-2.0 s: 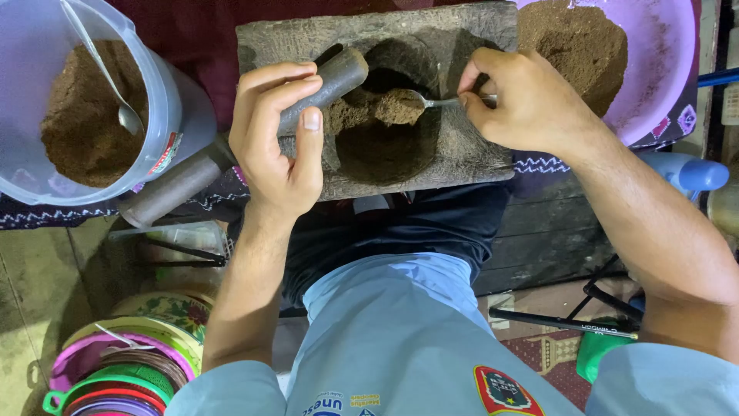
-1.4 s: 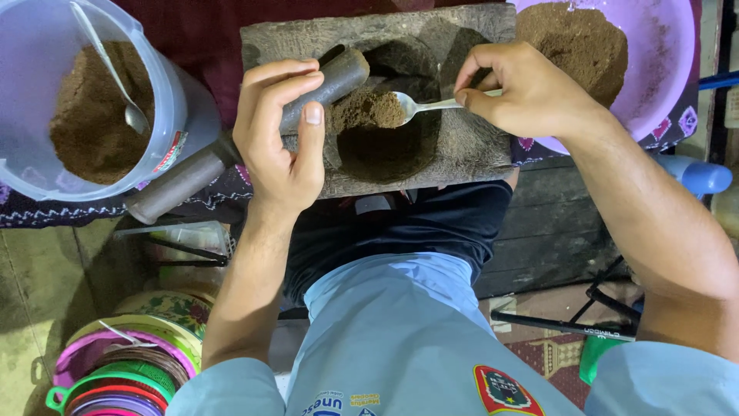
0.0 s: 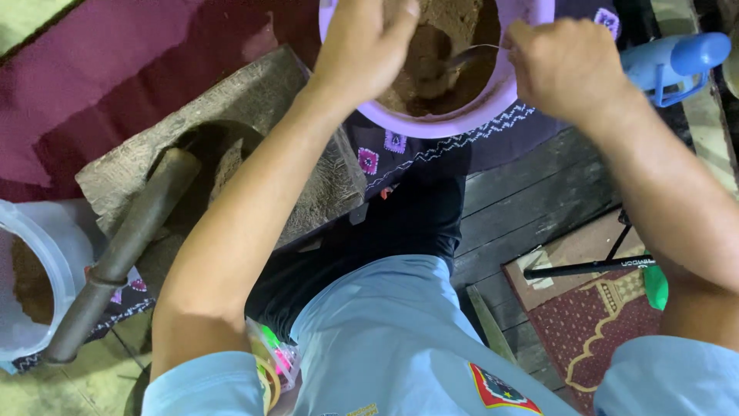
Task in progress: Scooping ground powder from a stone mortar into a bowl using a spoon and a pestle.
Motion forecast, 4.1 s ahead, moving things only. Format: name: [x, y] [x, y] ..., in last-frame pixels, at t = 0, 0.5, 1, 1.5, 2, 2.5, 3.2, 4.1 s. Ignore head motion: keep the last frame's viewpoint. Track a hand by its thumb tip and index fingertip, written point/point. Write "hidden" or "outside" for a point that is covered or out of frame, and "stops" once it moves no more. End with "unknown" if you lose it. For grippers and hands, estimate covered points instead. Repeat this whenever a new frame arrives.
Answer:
metal spoon: [485, 49] [368, 59] [215, 185] [245, 181] [244, 159] [221, 152] [306, 54] [453, 6]
long dark pestle: [125, 252] [125, 252] [117, 269] [120, 265] [128, 259] stops
left hand: [411, 2]/outside [91, 151]/[120, 119] [92, 238]/[106, 220] [80, 244]/[98, 223] [87, 238]/[102, 221] outside [159, 96]/[246, 34] outside
right hand: [526, 45]/[523, 49] [376, 43]/[394, 62] [222, 181]/[220, 172] [248, 172]/[239, 174] [248, 139]/[242, 126] [218, 117]/[209, 104] outside/[348, 15] [481, 11]/[472, 0]

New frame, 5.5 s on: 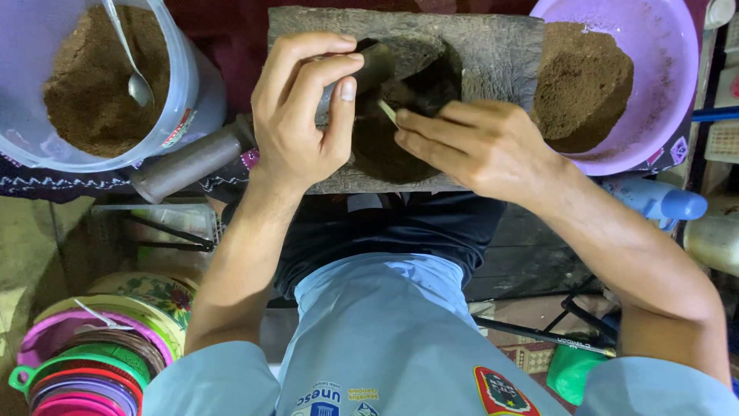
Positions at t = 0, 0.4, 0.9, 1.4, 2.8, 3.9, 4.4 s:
metal spoon: [391, 114] [400, 144] [426, 99] [412, 122] [465, 92] [430, 57] [407, 80]
long dark pestle: [259, 127] [265, 126] [264, 125] [264, 123] [261, 118] [266, 97] [268, 101]
left hand: [345, 76]/[358, 64] [350, 77]/[362, 66] [348, 76]/[360, 66] [349, 76]/[361, 68] [366, 73]/[370, 62] [318, 88]/[285, 73] [320, 90]/[287, 74]
right hand: [418, 143]/[398, 137] [423, 164]/[411, 160] [443, 102]/[427, 101] [432, 113]/[423, 120] [464, 82]/[447, 78] [445, 73]/[438, 65] [424, 87]/[411, 92]

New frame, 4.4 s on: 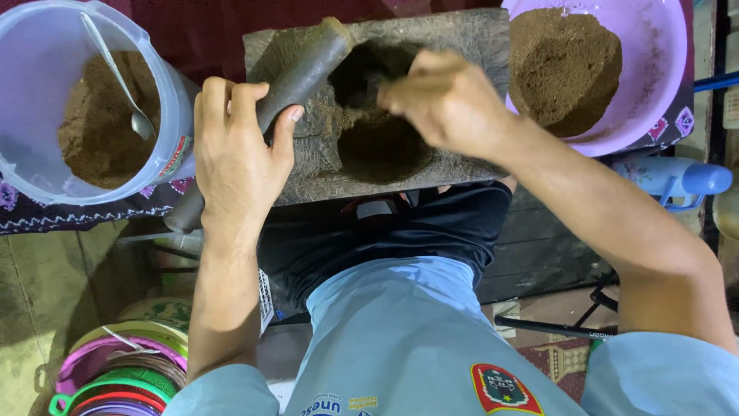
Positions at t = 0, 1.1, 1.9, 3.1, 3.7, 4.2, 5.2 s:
metal spoon: [379, 88] [368, 134] [379, 118] [403, 110] [401, 79] [362, 128] [382, 108]
right hand: [395, 92]/[384, 99] [383, 148]/[372, 147] [407, 106]/[394, 117] [421, 112]/[413, 114] [410, 84]/[404, 79] [382, 155]/[374, 152] [392, 113]/[389, 110]

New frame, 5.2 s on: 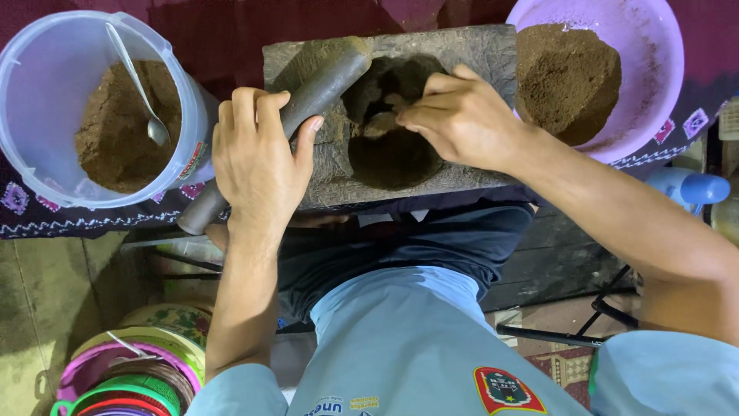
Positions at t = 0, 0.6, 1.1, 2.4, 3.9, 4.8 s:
metal spoon: [395, 119] [418, 113] [446, 97] [652, 39] [410, 122] [453, 103]
left hand: [318, 116]/[283, 106] [320, 112]/[290, 91] [328, 129]/[328, 106] outside [366, 138]/[379, 122] [359, 136]/[370, 120]
right hand: [405, 124]/[401, 121] [431, 106]/[416, 103] [468, 74]/[455, 72] [717, 17]/[733, 48] [430, 123]/[424, 128] [478, 82]/[463, 77]

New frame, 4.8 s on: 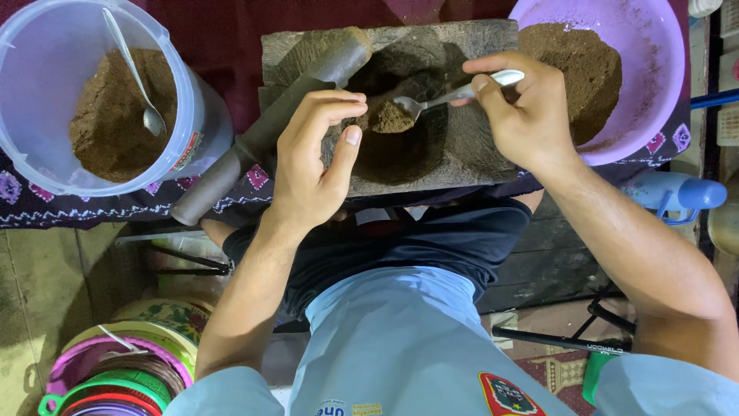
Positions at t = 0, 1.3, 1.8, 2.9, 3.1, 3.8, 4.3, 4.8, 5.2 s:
metal spoon: [450, 97] [553, 52] [699, 78] [421, 79] [388, 106] [394, 137] [408, 103] [405, 127] [405, 96]
left hand: [353, 126]/[365, 110] [396, 34]/[473, 18] outside [341, 79]/[341, 53] [324, 96]/[334, 75] [323, 103]/[336, 86] stops
right hand: [476, 77]/[462, 71] [603, 22]/[591, 9] outside/[735, 72] [444, 93]/[433, 97] [402, 124]/[388, 122] [400, 137]/[413, 144] [417, 100]/[414, 105] [429, 109]/[425, 125] [418, 88]/[438, 91]

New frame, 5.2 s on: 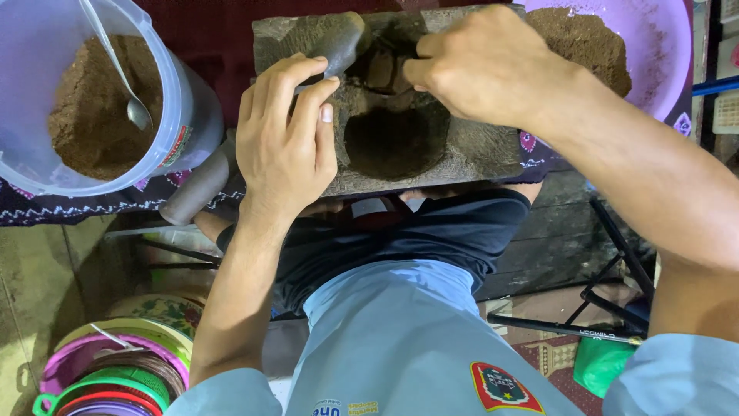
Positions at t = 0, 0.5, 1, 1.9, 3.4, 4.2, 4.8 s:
metal spoon: [404, 90] [398, 101] [403, 120] [405, 58] [474, 35] outside outside
long dark pestle: [262, 120] [262, 121] [264, 122] [265, 122] [266, 119] [332, 137] [312, 146]
left hand: [320, 100]/[334, 86] [320, 100]/[333, 87] [318, 104]/[332, 88] [321, 105]/[332, 89] [173, 190]/[198, 172] [359, 104]/[366, 127] [369, 140]/[352, 196]
right hand: [418, 81]/[440, 85] [432, 94]/[443, 88] [424, 111]/[429, 110] [439, 76]/[418, 61] [533, 32]/[522, 55] outside outside

